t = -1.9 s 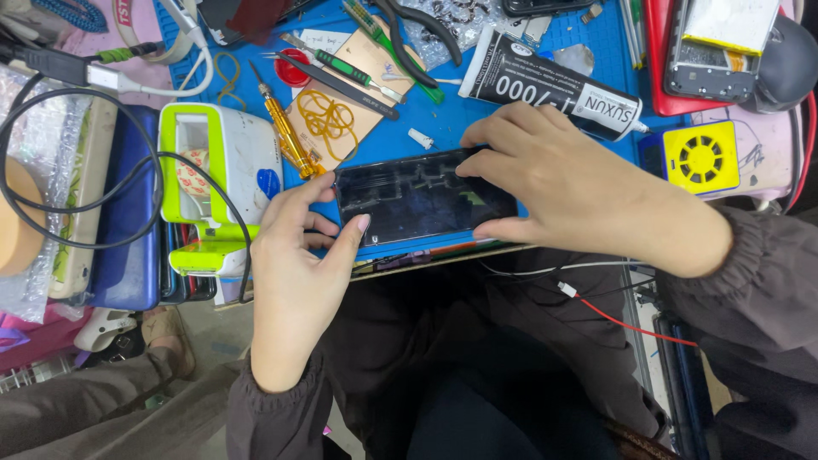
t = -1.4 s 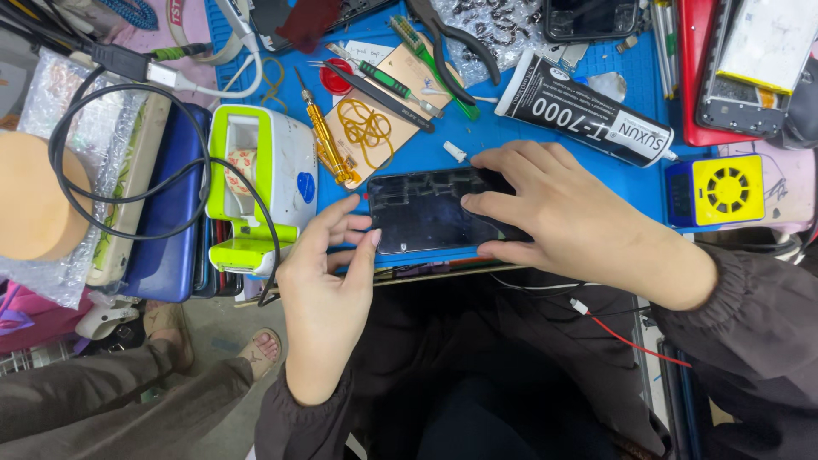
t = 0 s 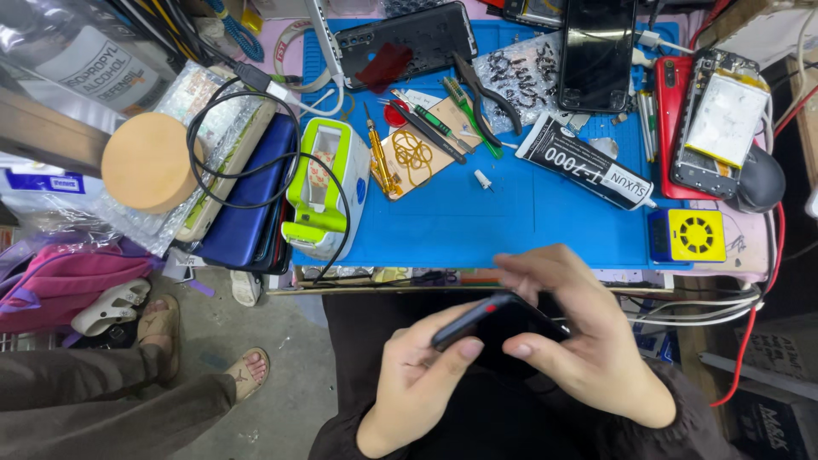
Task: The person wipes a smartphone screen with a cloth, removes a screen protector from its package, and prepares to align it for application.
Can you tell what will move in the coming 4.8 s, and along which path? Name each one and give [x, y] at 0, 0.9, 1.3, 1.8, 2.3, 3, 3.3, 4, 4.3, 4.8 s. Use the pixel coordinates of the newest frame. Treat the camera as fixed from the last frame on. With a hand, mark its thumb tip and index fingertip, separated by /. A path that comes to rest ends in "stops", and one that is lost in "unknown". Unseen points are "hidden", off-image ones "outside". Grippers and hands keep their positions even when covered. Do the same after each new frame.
black smartphone with red tab: [501, 330] [518, 418] [528, 446] [496, 424] [467, 400] [502, 404] [521, 383] [548, 363] [550, 360] [516, 375]
left hand: [474, 344]/[484, 305] [499, 433]/[508, 391] [503, 453]/[514, 416] [497, 450]/[503, 392] [483, 403]/[482, 380] [504, 422]/[484, 361] [493, 396]/[497, 350] [535, 431]/[533, 368] [536, 419]/[528, 355] [515, 382]/[520, 360]
right hand: [506, 351]/[510, 268] [553, 426]/[543, 381] outside/[551, 417] [513, 445]/[522, 421] [508, 451]/[520, 390] [535, 411]/[574, 332] [555, 389]/[598, 323] [573, 362]/[600, 304] [570, 358]/[592, 302] [544, 383]/[593, 334]

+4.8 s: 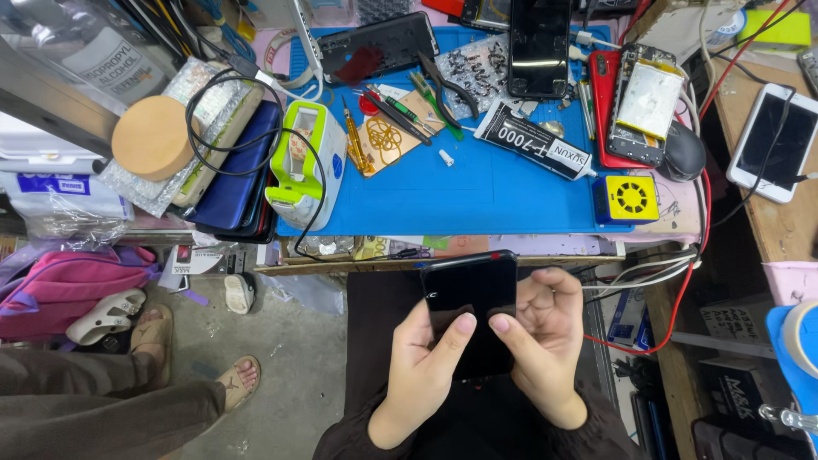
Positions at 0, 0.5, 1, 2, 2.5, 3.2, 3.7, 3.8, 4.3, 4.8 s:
black smartphone with red tab: [473, 314] [487, 312] [513, 337] [501, 335] [515, 356] [492, 361] [500, 366] [500, 366] [490, 374] [494, 374]
left hand: [470, 317]/[476, 301] [479, 332]/[484, 322] [502, 358]/[505, 333] [484, 356]/[491, 325] [482, 378]/[493, 346] [469, 374]/[479, 344] [473, 385]/[487, 353] [477, 391]/[486, 350] [469, 379]/[476, 355] [474, 382]/[481, 355]
right hand: [498, 321]/[536, 272] [505, 326]/[551, 251] [510, 343]/[548, 267] [494, 364]/[533, 259] [499, 366]/[553, 288] [506, 369]/[523, 291] [516, 379]/[518, 348] [515, 381]/[518, 350] [506, 390]/[511, 360] [509, 387]/[516, 359]

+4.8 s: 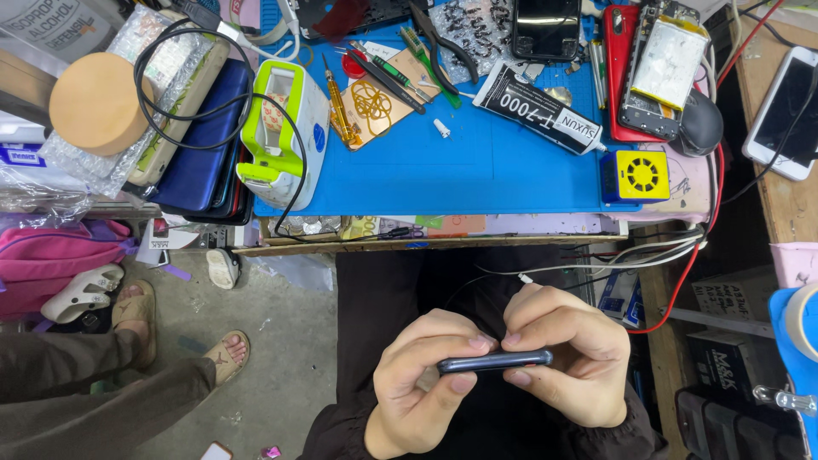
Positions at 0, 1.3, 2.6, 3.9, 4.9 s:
black smartphone with red tab: [493, 364] [475, 360] [473, 347] [462, 317] [463, 320]
left hand: [472, 374]/[479, 345] [453, 364]/[459, 342] [461, 326]/[466, 313] [460, 313]/[454, 280] [472, 322]/[463, 277]
right hand: [509, 376]/[518, 348] [509, 368]/[498, 337] [522, 316]/[485, 297] [497, 339]/[497, 285] [493, 361]/[497, 307]

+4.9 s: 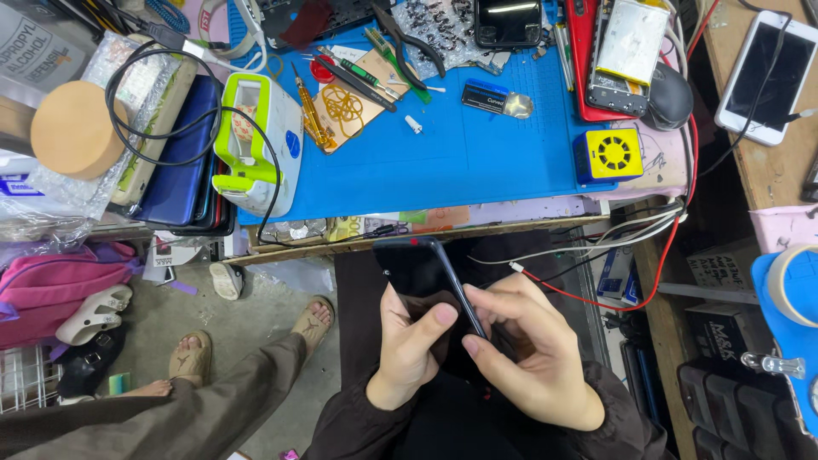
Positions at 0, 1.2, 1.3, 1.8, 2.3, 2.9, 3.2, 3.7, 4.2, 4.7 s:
black smartphone with red tab: [437, 307] [454, 308] [455, 310] [432, 294] [425, 303] [428, 305] [426, 300] [422, 294] [407, 304] [408, 293]
left hand: [446, 308]/[437, 265] [466, 302]/[456, 268] [465, 305]/[459, 268] [445, 295]/[429, 260] [440, 312]/[417, 274] [447, 313]/[431, 284] [448, 300]/[431, 275] [438, 291]/[416, 257] [417, 308]/[389, 267] [413, 289]/[387, 257]
right hand: [469, 344]/[467, 291] [491, 305]/[494, 296] [494, 308]/[494, 299] [480, 340]/[488, 310] [471, 337]/[487, 323] [470, 332]/[484, 307] [470, 325]/[478, 300] [511, 319]/[499, 305] [483, 354]/[487, 329] [489, 350]/[483, 322]

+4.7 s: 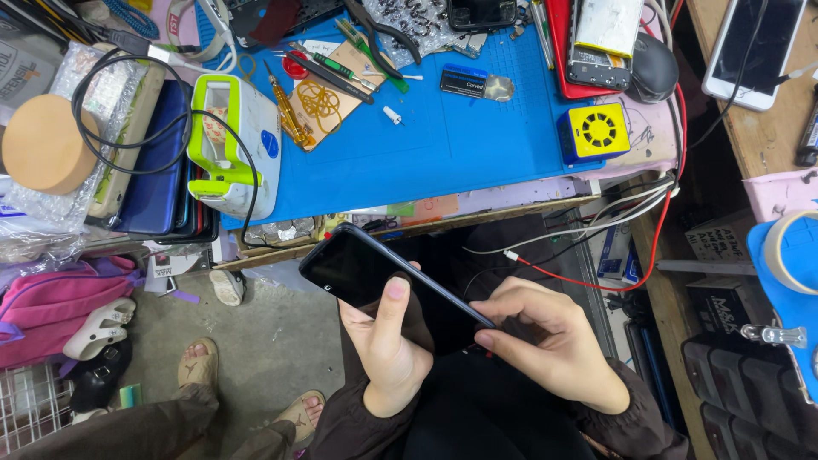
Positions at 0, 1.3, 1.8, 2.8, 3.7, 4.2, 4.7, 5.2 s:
black smartphone with red tab: [396, 289] [410, 280] [439, 252] [452, 254] [449, 287] [466, 294] [476, 291] [446, 295]
left hand: [400, 284]/[373, 253] [421, 265]/[397, 244] [439, 285]/[417, 231] [433, 305]/[429, 262] [435, 300]/[446, 257] [459, 316]/[466, 267] [468, 316]/[475, 269] [442, 294]/[452, 265]
right hand: [482, 340]/[473, 312] [487, 293]/[456, 248] [490, 293]/[487, 257] [494, 319]/[484, 256] [482, 294]/[488, 239] [491, 297]/[508, 213] [474, 283]/[465, 265] [484, 272]/[490, 205]

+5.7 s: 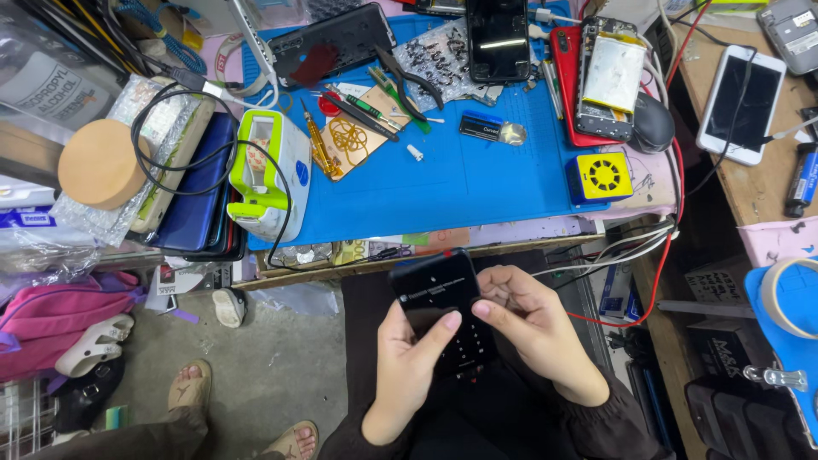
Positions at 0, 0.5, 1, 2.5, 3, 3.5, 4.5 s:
black smartphone with red tab: [446, 310] [435, 312] [411, 315] [296, 387] [319, 361] [330, 358] [343, 352]
left hand: [455, 315]/[449, 292] [445, 313]/[437, 291] [411, 303]/[417, 294] [288, 378]/[311, 338] [328, 353]/[324, 317] [341, 351]/[338, 317] [352, 342]/[347, 319]
right hand: [482, 308]/[476, 287] [470, 304]/[465, 285] [434, 311]/[433, 299] [297, 399]/[278, 343] [318, 320]/[317, 301] [333, 304]/[334, 291] [369, 337]/[332, 280]

